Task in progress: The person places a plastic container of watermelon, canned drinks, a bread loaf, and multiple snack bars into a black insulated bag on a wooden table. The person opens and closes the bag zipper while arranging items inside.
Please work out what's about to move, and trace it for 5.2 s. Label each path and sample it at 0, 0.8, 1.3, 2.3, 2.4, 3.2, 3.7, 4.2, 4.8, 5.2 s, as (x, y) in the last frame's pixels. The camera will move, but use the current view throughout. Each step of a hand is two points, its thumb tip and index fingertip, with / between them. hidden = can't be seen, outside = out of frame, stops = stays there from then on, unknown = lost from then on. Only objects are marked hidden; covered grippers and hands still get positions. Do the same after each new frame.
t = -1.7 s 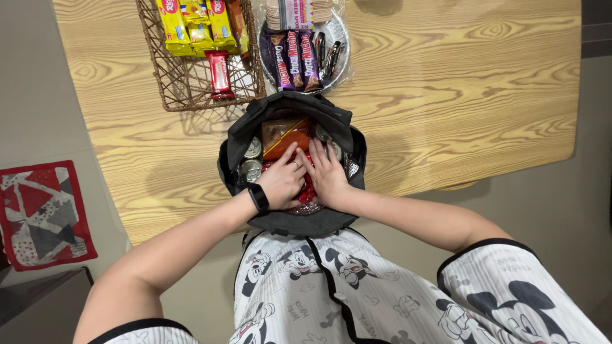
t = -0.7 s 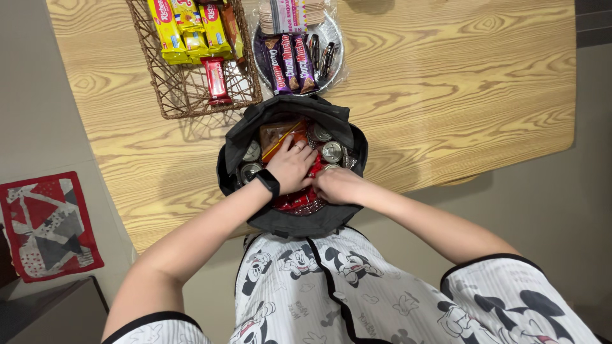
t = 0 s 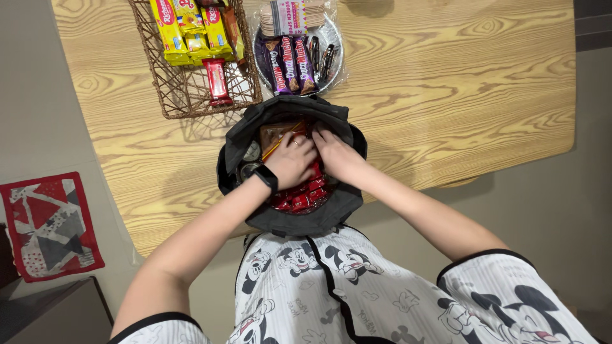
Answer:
red wrapped snack bar: (218, 82) (218, 82) (218, 82) (218, 82) (218, 82) (218, 82) (218, 82) (218, 82) (227, 83) (230, 75)
left hand: (311, 172)/(313, 152) (288, 154)/(299, 121) (287, 154)/(298, 119) (289, 159)/(291, 129) (297, 178)/(295, 144) (295, 200)/(296, 154) (302, 204)/(297, 155) (313, 145)/(314, 125) (237, 82)/(209, 75) (241, 87)/(212, 70)
right hand: (326, 159)/(315, 131) (315, 137)/(315, 134) (314, 165)/(309, 152) (307, 184)/(306, 157) (310, 183)/(307, 156) (308, 183)/(311, 160) (309, 183)/(306, 160) (316, 176)/(316, 159) (324, 129)/(322, 119) (324, 123)/(318, 114)

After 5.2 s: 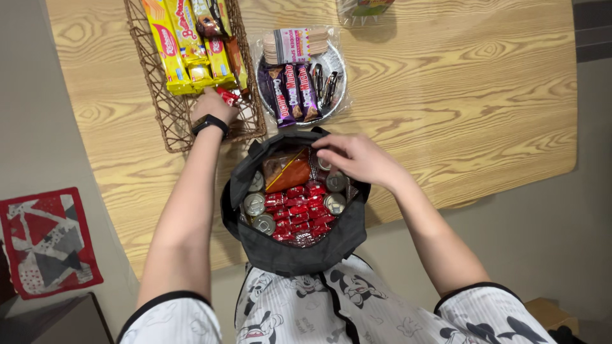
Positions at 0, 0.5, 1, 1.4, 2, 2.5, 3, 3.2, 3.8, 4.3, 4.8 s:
red wrapped snack bar: (226, 97) (295, 133) (312, 184) (304, 188) (297, 187) hidden hidden hidden hidden (306, 183) (306, 183)
left hand: (237, 110)/(208, 93) (305, 140)/(282, 123) (313, 197)/(299, 160) (286, 195)/(282, 167) (287, 194)/(287, 170) (298, 189)/(297, 185) (302, 185)/(300, 184) (300, 180)/(299, 179) (300, 178)/(298, 179) (304, 169)/(299, 163) (297, 175)/(290, 169)
right hand: (322, 155)/(315, 145) (320, 155)/(324, 117) (324, 188)/(320, 173) (317, 193)/(313, 181) (313, 186)/(309, 184) (308, 190)/(306, 183) (321, 174)/(310, 163) (320, 168)/(310, 163) (316, 164)/(312, 159) (324, 192)/(328, 181) (319, 190)/(331, 176)

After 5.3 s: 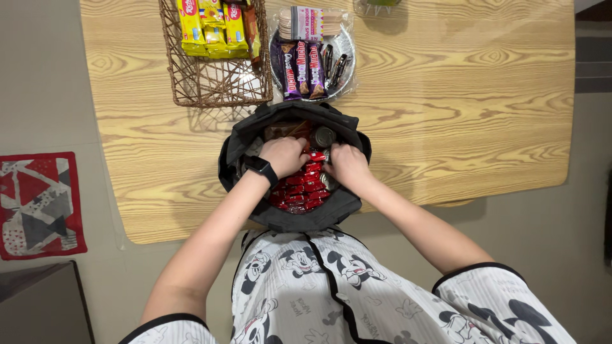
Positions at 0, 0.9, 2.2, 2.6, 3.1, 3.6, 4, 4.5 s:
left hand: (308, 156)/(301, 148) (242, 160)/(209, 139) (243, 164)/(251, 166) (239, 161)/(225, 155) (245, 138)/(234, 122) (252, 101)/(238, 86) (234, 7)/outside outside
right hand: (325, 168)/(337, 155) (261, 147)/(278, 138) (274, 204)/(257, 185) (268, 190)/(258, 169) (295, 160)/(296, 136) (291, 158)/(286, 137) (282, 149)/(275, 130) (290, 138)/(284, 123)

